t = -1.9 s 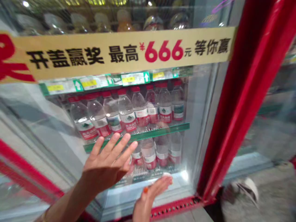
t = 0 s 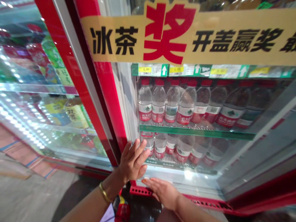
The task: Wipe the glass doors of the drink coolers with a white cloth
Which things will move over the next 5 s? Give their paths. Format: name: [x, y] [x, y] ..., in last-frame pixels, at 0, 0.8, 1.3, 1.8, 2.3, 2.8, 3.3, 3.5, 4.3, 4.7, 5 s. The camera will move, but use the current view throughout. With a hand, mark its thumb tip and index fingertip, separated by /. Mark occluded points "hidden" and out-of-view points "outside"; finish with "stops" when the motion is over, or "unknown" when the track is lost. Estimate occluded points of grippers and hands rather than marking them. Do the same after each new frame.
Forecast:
white cloth: hidden hidden [216, 83] outside hidden hidden hidden hidden hidden hidden [212, 95]
left hand: [143, 164]/[149, 152] [144, 165]/[149, 150] [127, 135]/[123, 118] unknown
right hand: [149, 191]/[143, 182] [154, 190]/[147, 182] [190, 117]/[213, 82] unknown

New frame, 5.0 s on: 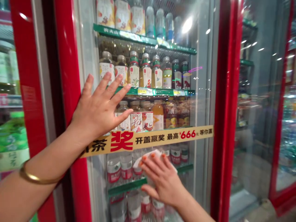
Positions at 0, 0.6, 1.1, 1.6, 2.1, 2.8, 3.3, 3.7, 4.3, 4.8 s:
white cloth: [153, 161] [183, 154] [189, 143] [180, 166] [192, 151] [182, 147] [195, 147] [199, 158] [196, 173] [204, 155]
left hand: [132, 111]/[131, 85] [132, 123]/[132, 98] [133, 128]/[131, 104] [131, 137]/[129, 116] [131, 143]/[128, 122] [130, 144]/[128, 123] [130, 187]/[124, 172] [133, 194]/[124, 181] [129, 195]/[124, 182] [125, 196]/[124, 183]
right hand: [145, 183]/[143, 160] [174, 168]/[181, 151] [179, 158]/[186, 140] [172, 178]/[176, 164] [180, 167]/[187, 152] [166, 167]/[174, 151] [176, 167]/[187, 152] [183, 175]/[191, 161] [177, 193]/[189, 179] [187, 174]/[197, 159]

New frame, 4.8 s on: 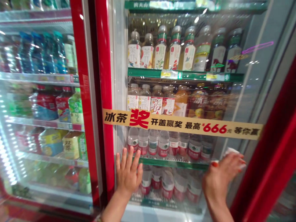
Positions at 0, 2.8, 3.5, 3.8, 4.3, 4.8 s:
white cloth: [234, 155] hidden outside outside outside outside
left hand: [139, 163]/[139, 153] outside outside outside unknown

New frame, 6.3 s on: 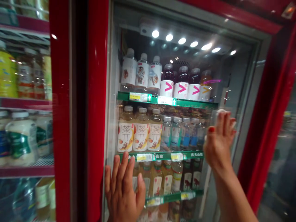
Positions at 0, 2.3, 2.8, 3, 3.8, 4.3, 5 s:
white cloth: [223, 119] hidden hidden [137, 183] [163, 182] [178, 179] [193, 175]
right hand: [207, 128]/[218, 113] [197, 199]/[201, 179] [201, 197]/[204, 184] unknown

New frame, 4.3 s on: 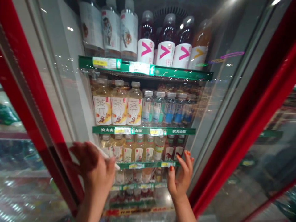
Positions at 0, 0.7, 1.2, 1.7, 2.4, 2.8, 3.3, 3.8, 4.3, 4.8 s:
white cloth: [143, 149] [162, 147] [186, 136] [193, 135] [177, 157] [163, 166] [171, 170] [188, 171] [192, 164] [186, 164]
right hand: [172, 167]/[176, 158] [157, 163]/[171, 148] [187, 144]/[189, 129] [168, 135]/[188, 124] [152, 164]/[162, 150] [149, 172]/[150, 162] [155, 170]/[155, 163] [166, 169]/[172, 160] [174, 164]/[184, 154] [169, 164]/[179, 152]

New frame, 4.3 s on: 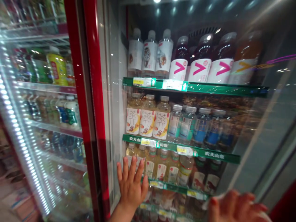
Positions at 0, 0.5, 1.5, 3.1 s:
white cloth: [240, 207] [231, 205] hidden [253, 178]
right hand: [209, 196]/[227, 188] [202, 194]/[218, 184] unknown

